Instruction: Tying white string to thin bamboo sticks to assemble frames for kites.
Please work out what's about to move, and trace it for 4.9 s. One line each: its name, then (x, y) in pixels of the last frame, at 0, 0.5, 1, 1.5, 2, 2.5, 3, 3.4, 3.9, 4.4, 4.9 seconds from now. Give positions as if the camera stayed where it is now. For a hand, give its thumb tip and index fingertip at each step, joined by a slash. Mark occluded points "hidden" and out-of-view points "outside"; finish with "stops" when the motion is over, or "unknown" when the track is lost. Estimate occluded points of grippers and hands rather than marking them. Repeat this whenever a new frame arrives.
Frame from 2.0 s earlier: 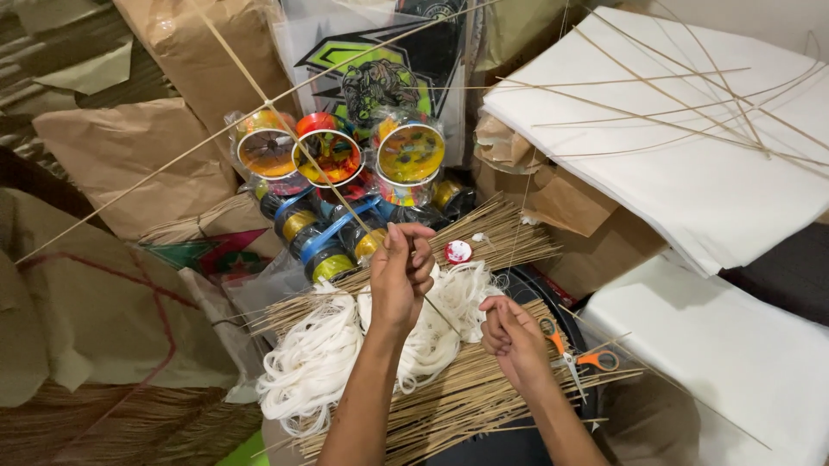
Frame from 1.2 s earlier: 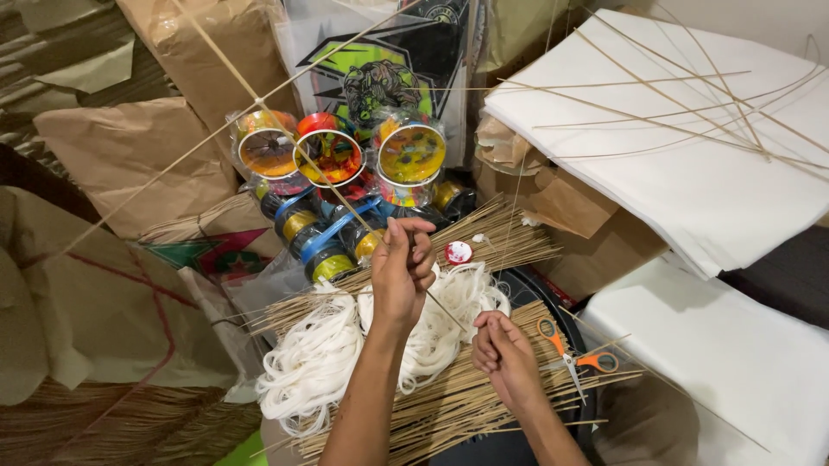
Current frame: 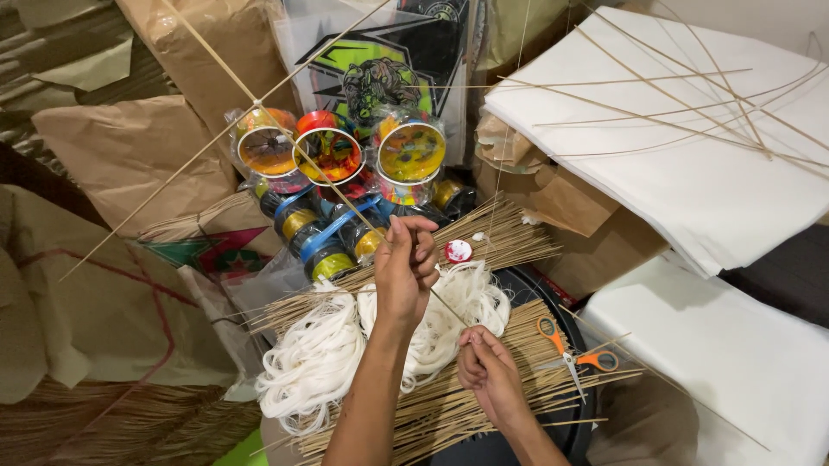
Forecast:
cross-shaped bamboo kite frame with string: (312, 166) (313, 169) (313, 212) (318, 313) (326, 363) (333, 362) (333, 361) (333, 360) (334, 359) (334, 358) (344, 355)
left hand: (397, 221)/(431, 229) (396, 222)/(430, 231) (424, 263)/(417, 236) (480, 361)/(481, 340) (477, 353)/(483, 347) (476, 354)/(485, 352) (482, 360)/(485, 353) (481, 361)/(488, 355) (480, 367)/(491, 358) stops
right hand: (475, 336)/(459, 345) (474, 336)/(459, 340) (492, 337)/(479, 348) (489, 350)/(486, 367) (492, 348)/(477, 351) (492, 352)/(479, 357) (496, 355)/(488, 362) (496, 354)/(491, 356) (498, 351)/(493, 350) (496, 353)/(489, 355) (502, 355)/(495, 352)

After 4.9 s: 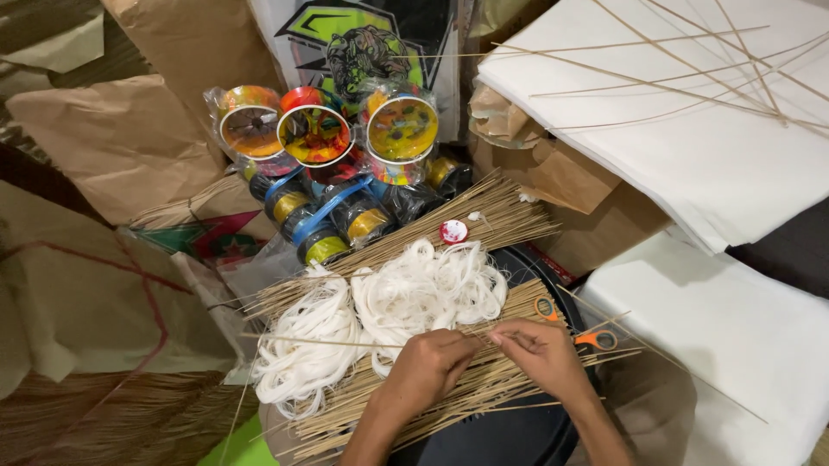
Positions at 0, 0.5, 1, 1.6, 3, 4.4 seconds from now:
cross-shaped bamboo kite frame with string: (334, 343) (322, 345) (321, 350) (316, 354) (319, 349) (317, 375)
left hand: (474, 354)/(487, 345) (470, 347)/(482, 344) (466, 343)/(474, 332) (465, 340)/(473, 338) (470, 346)/(480, 335) (476, 370)/(473, 371)
right hand: (496, 339)/(489, 336) (493, 346)/(487, 343) (496, 338)/(489, 337) (493, 333)/(483, 331) (489, 334)/(480, 334) (246, 204)/(251, 222)

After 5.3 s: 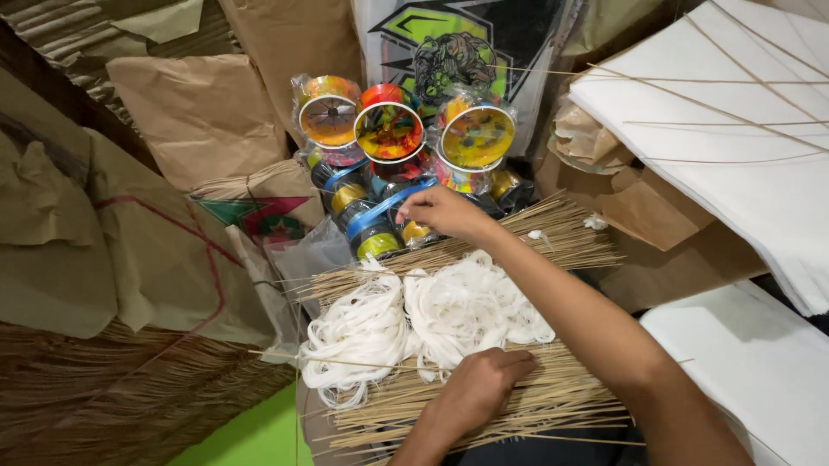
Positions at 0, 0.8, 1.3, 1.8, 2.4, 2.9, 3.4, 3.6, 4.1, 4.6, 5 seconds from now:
cross-shaped bamboo kite frame with string: (363, 364) (360, 359) (361, 368) (368, 364) (373, 362) (374, 363) (372, 364) (370, 365) (388, 339) (393, 332) (394, 333)
left hand: (506, 379)/(537, 363) (513, 363)/(538, 353) (517, 355)/(529, 348) (520, 344)/(527, 335) (520, 341)/(526, 332) (525, 343)/(531, 334) (527, 344)/(533, 335) (525, 346)/(533, 338) (530, 338)/(539, 339) (533, 344)/(551, 342) (542, 346)/(553, 345)
right hand: (397, 208)/(398, 227) (489, 238)/(482, 255) (528, 271)/(519, 287) (533, 296)/(527, 316) (541, 324)/(530, 339) (534, 333)/(523, 345) (533, 334)/(522, 346) (532, 335)/(520, 343) (543, 338)/(528, 334) (554, 343)/(540, 340) (553, 344)/(538, 346)

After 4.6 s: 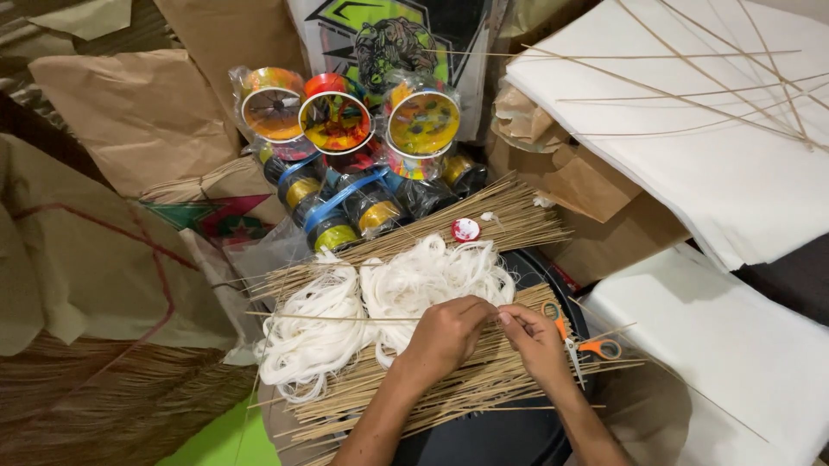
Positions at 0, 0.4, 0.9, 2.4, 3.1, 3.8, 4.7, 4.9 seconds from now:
cross-shaped bamboo kite frame with string: (345, 318) (345, 320) (345, 321) (346, 322) (329, 335) (345, 322) (335, 335) (345, 326)
left hand: (480, 318)/(495, 315) (486, 319)/(497, 317) (484, 324)/(499, 318) (482, 328)/(493, 328) (480, 325)/(490, 323) (480, 337)/(496, 328) (483, 329)/(491, 325) (481, 336)/(494, 337)
right hand: (502, 317)/(490, 315) (501, 318)/(488, 321) (500, 321)/(486, 321) (510, 314)/(498, 317) (494, 332)/(497, 347) (499, 321)/(492, 323) (491, 331)/(500, 352) (504, 316)/(501, 329)

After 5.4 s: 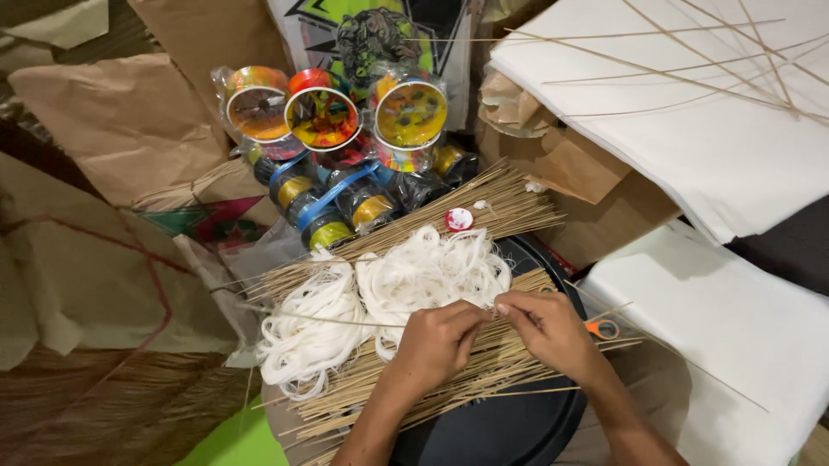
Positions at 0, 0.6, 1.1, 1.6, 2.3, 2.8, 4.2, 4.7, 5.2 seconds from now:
cross-shaped bamboo kite frame with string: (342, 322) (323, 330) (327, 330) (323, 326) (330, 325) (340, 318) (313, 328) (316, 329) (317, 333)
left hand: (477, 326)/(492, 319) (469, 320)/(482, 315) (472, 323)/(485, 319) (468, 324)/(486, 319) (470, 321)/(488, 319) (472, 320)/(491, 318) (465, 314)/(484, 309) (466, 307)/(480, 303) (466, 303)/(481, 299)
right hand: (501, 307)/(494, 313) (493, 327)/(491, 337) (492, 328)/(494, 341) (493, 326)/(491, 334) (491, 323)/(498, 336) (492, 319)/(508, 337) (491, 322)/(508, 342) (496, 317)/(502, 333) (495, 316)/(498, 331)

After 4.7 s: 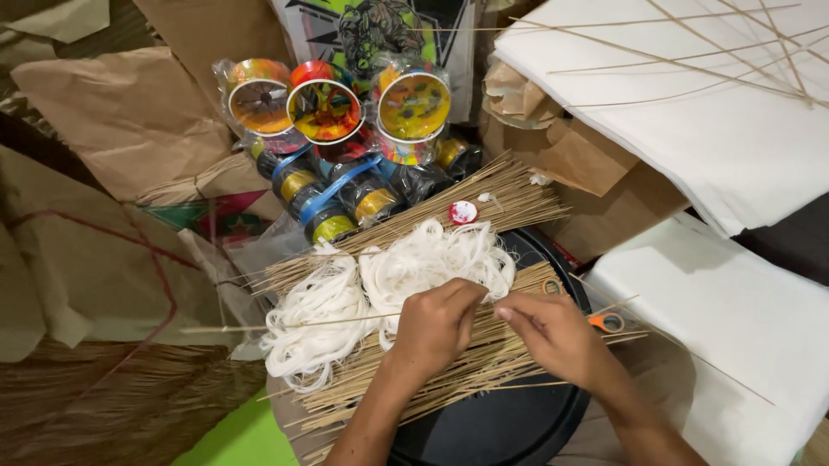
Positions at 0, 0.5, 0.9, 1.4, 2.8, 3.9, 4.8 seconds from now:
cross-shaped bamboo kite frame with string: (321, 322) (323, 327) (327, 309) (318, 283) (254, 237) (248, 250) (340, 319)
left hand: (472, 300)/(485, 297) (471, 297)/(486, 293) (466, 227)/(475, 220) (453, 164)/(460, 157) (400, 81)/(416, 70) (356, 110)/(343, 76) (446, 354)/(458, 352)
right hand: (501, 311)/(508, 327) (500, 310)/(504, 325) (480, 318)/(471, 335) (428, 386)/(417, 394) outside (352, 352)/(342, 358) (499, 367)/(499, 372)

